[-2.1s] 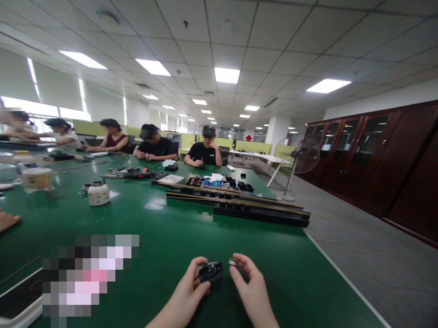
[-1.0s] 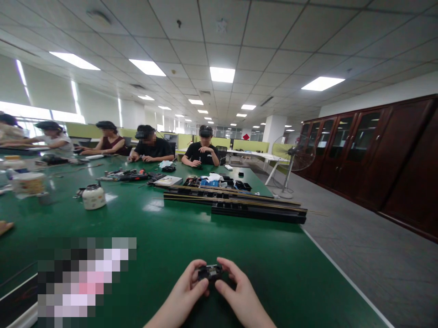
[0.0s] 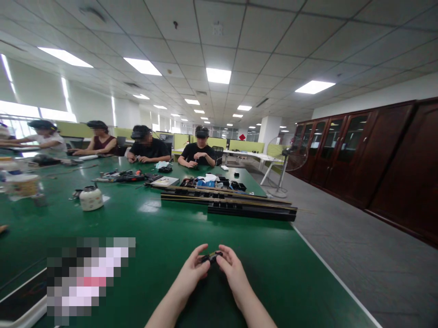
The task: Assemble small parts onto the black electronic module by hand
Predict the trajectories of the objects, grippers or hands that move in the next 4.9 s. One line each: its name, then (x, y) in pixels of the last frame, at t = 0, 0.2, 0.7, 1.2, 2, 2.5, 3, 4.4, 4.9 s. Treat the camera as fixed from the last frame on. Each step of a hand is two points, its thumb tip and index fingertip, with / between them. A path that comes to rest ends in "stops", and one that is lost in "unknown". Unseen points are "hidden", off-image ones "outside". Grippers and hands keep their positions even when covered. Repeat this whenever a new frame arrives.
small metallic part: (214, 256) (214, 252) (215, 249) (215, 249) (215, 249) (216, 249) (220, 248) (219, 249) (213, 252)
left hand: (210, 260)/(208, 247) (213, 256)/(213, 246) (210, 251)/(209, 243) (209, 249)/(210, 244) (209, 251)/(209, 244) stops
right hand: (217, 255)/(218, 248) (219, 251)/(219, 245) (220, 249)/(220, 244) (221, 249)/(220, 246) (218, 250)/(218, 246) (216, 251)/(215, 247) (220, 247)/(218, 243) (219, 251)/(220, 247) (215, 259)/(213, 252)

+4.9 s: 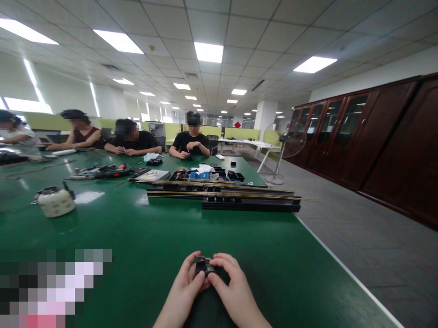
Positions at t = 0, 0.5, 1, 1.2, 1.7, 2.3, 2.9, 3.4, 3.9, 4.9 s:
small metallic part: (209, 266) (209, 263) (207, 264) (207, 264) (207, 263) (211, 258) (211, 262) (218, 260) (226, 252) (228, 252)
right hand: (212, 275)/(210, 266) (214, 268)/(211, 256) (213, 273)/(212, 255) (213, 273)/(212, 256) (212, 272)/(212, 257) (216, 265)/(214, 253) (212, 268)/(210, 261) (220, 259)/(216, 253) (229, 253)/(228, 244) (228, 255)/(228, 247)

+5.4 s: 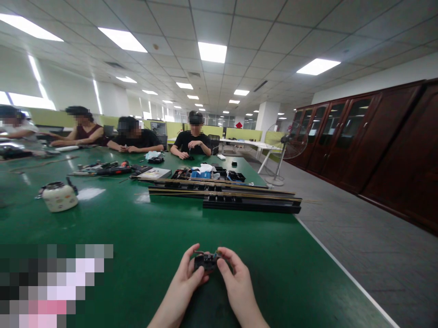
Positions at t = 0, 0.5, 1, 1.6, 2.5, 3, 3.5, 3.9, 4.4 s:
small metallic part: (218, 257) (209, 263) (206, 260) (208, 259) (210, 260) (211, 259) (212, 257) (212, 258) (211, 263)
left hand: (204, 262)/(198, 245) (204, 263)/(198, 250) (202, 259)/(199, 251) (202, 261)/(200, 250) (202, 259)/(201, 253) (203, 260)/(201, 250) (206, 263)/(204, 256) (207, 264)/(206, 256) (207, 265)/(204, 252)
right hand: (219, 258)/(217, 250) (212, 269)/(208, 260) (214, 269)/(209, 254) (213, 268)/(213, 252) (216, 261)/(214, 254) (218, 258)/(216, 252) (219, 258)/(217, 251) (220, 258)/(218, 251) (214, 265)/(211, 259)

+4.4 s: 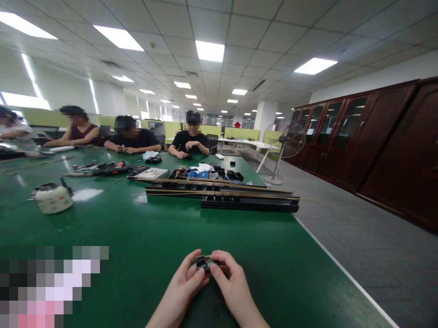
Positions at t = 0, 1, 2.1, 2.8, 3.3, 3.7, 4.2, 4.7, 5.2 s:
small metallic part: (209, 263) (211, 263) (227, 251) (230, 252) (213, 264) (209, 262) (211, 261) stops
left hand: (204, 266)/(201, 252) (205, 268)/(203, 255) (205, 265)/(200, 250) (205, 264)/(200, 246) (205, 266)/(202, 249) (204, 263)/(200, 251) (204, 263)/(202, 256) (207, 266)/(206, 259) (208, 269)/(210, 261)
right hand: (211, 266)/(209, 259) (213, 268)/(210, 261) (228, 254)/(227, 246) (230, 255)/(228, 246) (213, 270)/(210, 262) (214, 272)/(211, 256) (218, 265)/(217, 251) (221, 262)/(219, 251) (220, 261)/(219, 253)

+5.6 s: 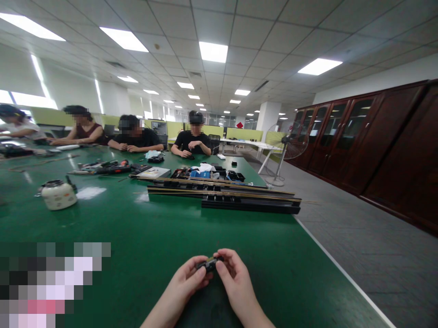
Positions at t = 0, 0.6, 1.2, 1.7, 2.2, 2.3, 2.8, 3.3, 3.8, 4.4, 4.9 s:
small metallic part: (211, 261) (211, 261) (211, 263) (211, 261) (218, 258) (222, 255) (232, 247) (233, 247) (216, 260) (210, 263) (207, 262)
left hand: (206, 267)/(208, 261) (207, 269)/(207, 258) (205, 268)/(203, 251) (205, 267)/(202, 248) (204, 265)/(201, 248) (202, 263)/(200, 247) (201, 262)/(197, 246) (202, 262)/(200, 250) (204, 265)/(202, 253) stops
right hand: (218, 261)/(217, 255) (215, 264)/(213, 256) (212, 268)/(210, 258) (212, 268)/(210, 261) (219, 260)/(217, 254) (222, 257)/(220, 251) (234, 250)/(236, 239) (233, 251)/(234, 242) (217, 262)/(216, 253) (213, 269)/(209, 263) (217, 265)/(209, 262)

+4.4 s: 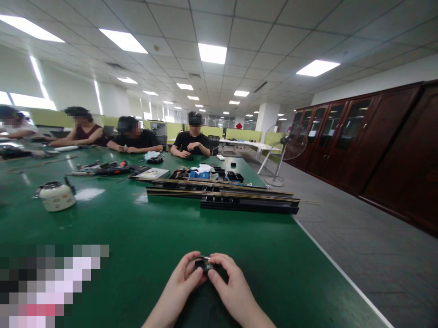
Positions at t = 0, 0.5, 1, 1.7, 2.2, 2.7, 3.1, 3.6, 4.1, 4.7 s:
right hand: (211, 270)/(207, 264) (215, 266)/(207, 263) (214, 269)/(206, 268) (214, 267)/(212, 253) (214, 266)/(211, 255) (218, 263)/(215, 252) (216, 263)/(214, 252) (216, 263)/(213, 254) (213, 267)/(210, 256) (212, 268)/(209, 261)

